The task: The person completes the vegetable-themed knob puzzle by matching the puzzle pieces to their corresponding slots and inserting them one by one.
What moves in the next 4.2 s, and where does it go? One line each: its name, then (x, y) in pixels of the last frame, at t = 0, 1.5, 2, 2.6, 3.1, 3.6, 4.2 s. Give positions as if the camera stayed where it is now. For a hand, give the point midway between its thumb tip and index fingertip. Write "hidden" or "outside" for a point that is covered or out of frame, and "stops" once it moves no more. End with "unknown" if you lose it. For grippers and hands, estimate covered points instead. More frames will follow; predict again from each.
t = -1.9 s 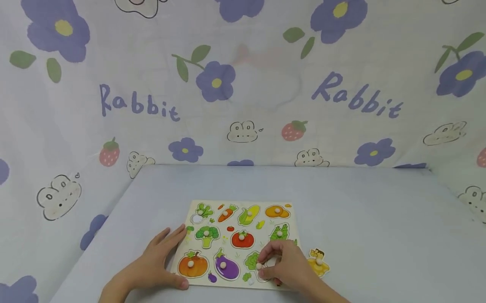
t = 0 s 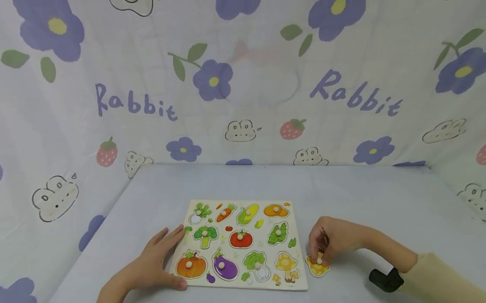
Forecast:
yellow mushroom puzzle piece: (317, 263) (307, 245) (293, 258) (288, 263) stops
right hand: (315, 251) (305, 236) (293, 247) (284, 250) (285, 254) stops

